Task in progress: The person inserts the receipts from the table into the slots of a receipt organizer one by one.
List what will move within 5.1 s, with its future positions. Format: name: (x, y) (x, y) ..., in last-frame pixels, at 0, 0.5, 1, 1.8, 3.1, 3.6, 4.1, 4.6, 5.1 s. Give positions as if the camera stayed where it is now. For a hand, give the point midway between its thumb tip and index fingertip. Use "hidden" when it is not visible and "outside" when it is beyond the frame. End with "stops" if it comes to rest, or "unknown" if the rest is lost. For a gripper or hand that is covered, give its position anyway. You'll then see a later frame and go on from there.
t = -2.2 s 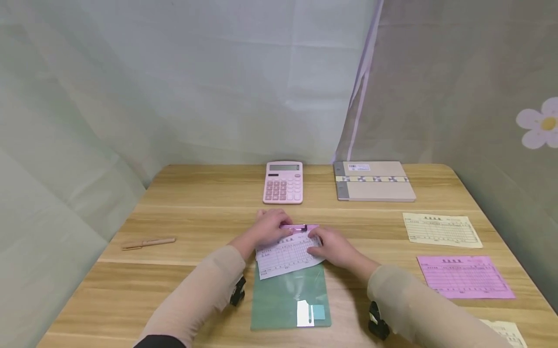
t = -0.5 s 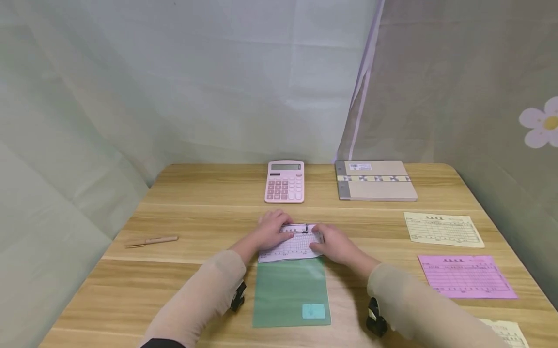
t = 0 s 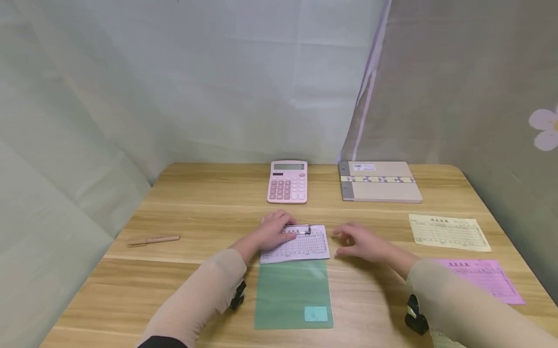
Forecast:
yellow receipt: (449, 233) (449, 233) (449, 233) (449, 233) (442, 230) (445, 230) (438, 227) (437, 223) (429, 222)
right hand: (325, 244) (355, 258) (390, 245) (438, 233) (453, 236) (452, 234) (451, 227) (444, 223) (435, 220)

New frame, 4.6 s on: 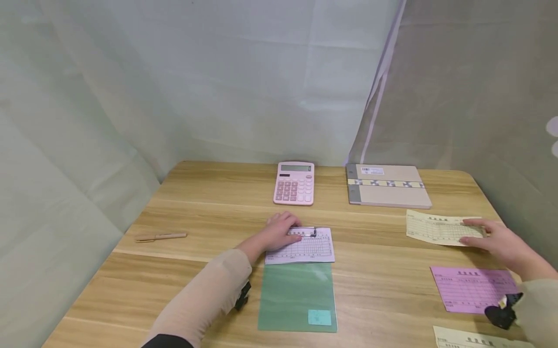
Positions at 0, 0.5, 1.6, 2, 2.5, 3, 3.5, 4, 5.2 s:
yellow receipt: (446, 229) (438, 228) (390, 224) (365, 231) (332, 252) (323, 258) (308, 262) (306, 264) (301, 250)
right hand: (453, 230) (444, 226) (398, 218) (372, 225) (337, 243) (332, 245) (319, 250) (311, 251) (308, 242)

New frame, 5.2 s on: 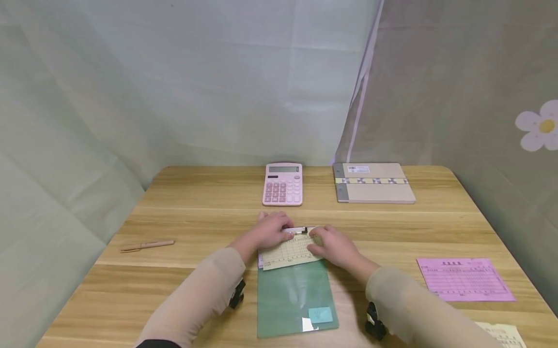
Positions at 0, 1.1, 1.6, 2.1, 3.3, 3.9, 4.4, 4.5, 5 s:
pink receipt: (465, 279) (465, 279) (465, 279) (465, 279) (452, 272) (423, 260) (417, 253) stops
right hand: (299, 242) (328, 238) (377, 240) (421, 249) (457, 266) (426, 255) (422, 251) (422, 250) (427, 251)

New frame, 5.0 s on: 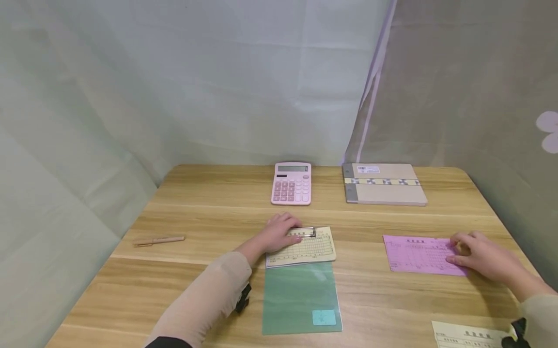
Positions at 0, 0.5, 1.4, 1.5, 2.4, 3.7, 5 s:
pink receipt: (424, 254) (422, 253) (421, 251) (420, 250) (399, 246) (338, 251) (305, 262)
right hand: (438, 254) (436, 254) (434, 252) (434, 253) (411, 237) (345, 232) (313, 249)

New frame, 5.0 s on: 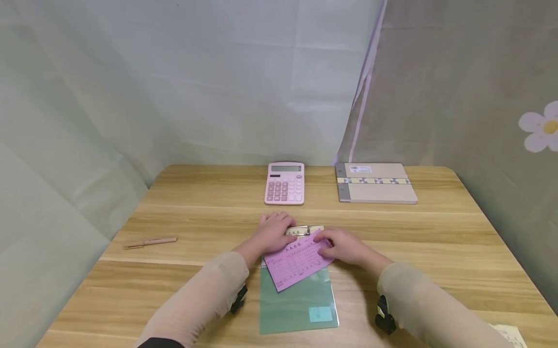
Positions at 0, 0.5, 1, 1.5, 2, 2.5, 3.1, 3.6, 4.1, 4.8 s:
pink receipt: (299, 261) (296, 259) (293, 252) (293, 257) (292, 249) stops
right hand: (307, 248) (305, 247) (302, 242) (302, 244) (301, 241) (301, 241) (343, 243) (376, 257) (405, 271) (433, 290)

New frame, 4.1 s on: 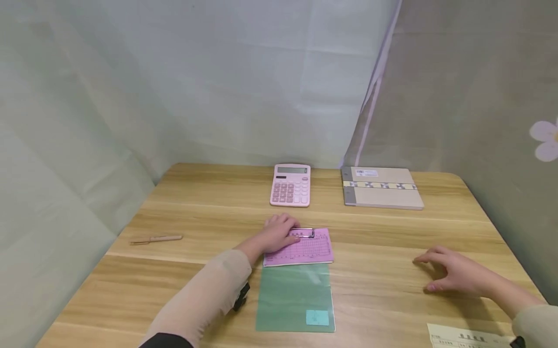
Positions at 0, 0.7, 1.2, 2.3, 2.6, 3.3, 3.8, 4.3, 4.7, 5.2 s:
yellow receipt: (471, 338) (471, 338) (471, 338) (475, 326) (463, 315) (424, 287) (421, 284) (420, 280) (413, 269) (408, 260)
right hand: (410, 276) (439, 296) (439, 298) (430, 287) (417, 276) (388, 253) (410, 270) (424, 276) (419, 270) (413, 248)

